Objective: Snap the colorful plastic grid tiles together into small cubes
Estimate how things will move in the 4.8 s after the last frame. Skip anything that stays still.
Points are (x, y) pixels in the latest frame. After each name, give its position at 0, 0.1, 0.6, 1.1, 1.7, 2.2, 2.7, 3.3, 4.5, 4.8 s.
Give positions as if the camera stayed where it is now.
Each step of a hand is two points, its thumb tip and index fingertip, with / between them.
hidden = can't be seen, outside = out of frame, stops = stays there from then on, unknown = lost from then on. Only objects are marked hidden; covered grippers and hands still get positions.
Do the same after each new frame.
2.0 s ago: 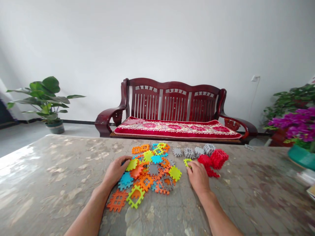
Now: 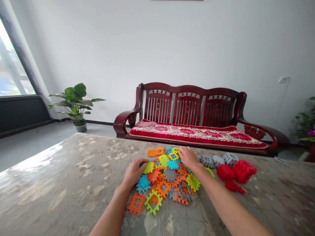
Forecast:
lime green open-frame tile: (210, 172) (210, 172) (203, 169) (190, 172) stops
orange open-frame tile: (181, 153) (181, 153) (181, 153) (181, 153) (179, 154) (178, 155) (181, 152) (208, 170) (210, 175) (211, 175)
right hand: (180, 152)/(176, 150) (180, 152)/(175, 149) (203, 170)/(199, 167) (197, 177)/(187, 170) (180, 152)/(180, 144) (179, 160)/(174, 150) (185, 155)/(180, 147) (215, 176)/(210, 164) (211, 180)/(209, 178) (210, 180)/(207, 178)

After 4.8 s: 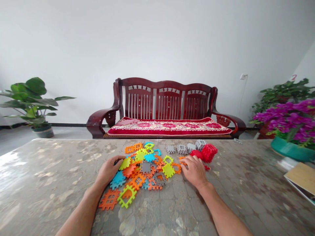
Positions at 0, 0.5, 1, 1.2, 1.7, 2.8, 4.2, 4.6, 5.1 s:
orange open-frame tile: (176, 168) (175, 166) (178, 165) (180, 170) (180, 171) (185, 160) stops
left hand: (122, 160)/(125, 159) (123, 160)/(126, 159) (123, 160)/(126, 159) (122, 160)/(126, 159) (123, 160)/(126, 159) (123, 160)/(126, 159) (118, 156)/(121, 154) (126, 147)/(126, 146) (137, 149)/(133, 145)
right hand: (182, 165)/(181, 163) (177, 170)/(177, 171) (180, 161)/(178, 162) (182, 161)/(180, 164) (181, 177)/(178, 167) (189, 162)/(183, 150) (169, 170)/(163, 161) stops

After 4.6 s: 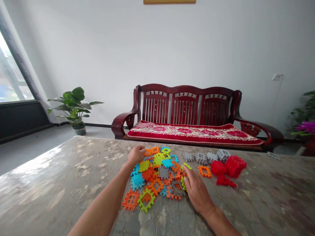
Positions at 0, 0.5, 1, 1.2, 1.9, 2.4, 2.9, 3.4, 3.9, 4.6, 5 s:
orange cut-out grid tile: (156, 150) (156, 149) (154, 149) (153, 146) (176, 168) (177, 167) (179, 167) (206, 168) stops
left hand: (145, 149)/(144, 148) (154, 152)/(150, 148) (152, 153)/(149, 149) (154, 148)/(150, 148) (160, 160)/(160, 158) (140, 162)/(138, 155) (142, 166)/(141, 158) (142, 166)/(143, 162) stops
right hand: (187, 178)/(182, 166) (187, 179)/(182, 166) (188, 180)/(182, 167) (188, 179)/(182, 167) (186, 178)/(184, 165) (179, 174)/(178, 159) (181, 174)/(178, 158) (211, 173)/(203, 161) (209, 175)/(202, 163) (186, 176)/(181, 171) (172, 184)/(169, 173)

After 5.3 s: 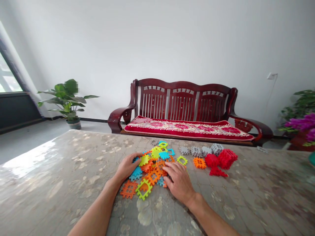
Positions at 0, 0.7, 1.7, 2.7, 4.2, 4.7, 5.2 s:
orange cut-out grid tile: (154, 176) (153, 178) (183, 168) (199, 158) (200, 162) stops
left hand: (140, 160)/(143, 155) (140, 160)/(143, 155) (140, 160)/(143, 155) (141, 159)/(143, 156) (141, 159)/(143, 155) (146, 169)/(146, 156) (142, 161)/(141, 161)
right hand: (167, 177)/(162, 168) (155, 184)/(152, 182) (182, 169)/(180, 165) (200, 163)/(197, 150) (180, 168)/(176, 161) (164, 177)/(163, 161) (168, 165)/(168, 156)

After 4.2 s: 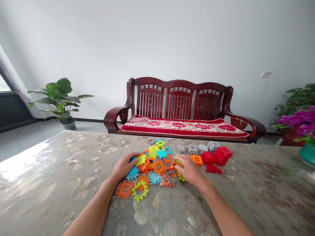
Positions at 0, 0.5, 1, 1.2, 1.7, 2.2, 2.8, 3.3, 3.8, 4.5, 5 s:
orange cut-out grid tile: hidden hidden hidden hidden hidden hidden (148, 158) (152, 157) (161, 165) (194, 154) (196, 158)
left hand: (138, 159)/(140, 155) (143, 169)/(143, 155) (139, 160)/(138, 160) (137, 159)/(137, 159) (129, 154)/(131, 146) (148, 168)/(154, 159) (149, 160)/(151, 159) (151, 153)/(151, 150) (162, 165)/(161, 155) (131, 146)/(130, 142) (125, 152)/(125, 149)
right hand: (177, 166)/(173, 160) (161, 175)/(160, 159) (165, 164)/(165, 154) (168, 160)/(167, 153) (174, 159)/(170, 154) (173, 162)/(167, 157) (171, 163)/(166, 160) (167, 166)/(164, 156) (165, 171)/(158, 159) (197, 159)/(189, 146) (198, 163)/(193, 151)

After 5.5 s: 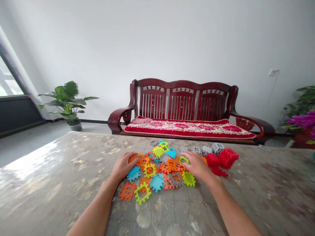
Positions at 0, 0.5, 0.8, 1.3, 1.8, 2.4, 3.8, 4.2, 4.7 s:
orange cut-out grid tile: (145, 161) (145, 161) (145, 161) (145, 160) (146, 159) (159, 161) (161, 164) (166, 159) (205, 157)
left hand: (137, 159)/(138, 156) (139, 158)/(137, 160) (145, 162)/(141, 163) (145, 162)/(140, 161) (143, 160)/(140, 163) (155, 158)/(153, 161) (134, 156)/(135, 156) stops
right hand: (186, 163)/(180, 155) (180, 164)/(176, 160) (180, 165)/(176, 162) (180, 165)/(175, 163) (180, 165)/(175, 163) (182, 165)/(176, 159) (161, 169)/(160, 155) (169, 163)/(166, 151) (208, 161)/(204, 150)

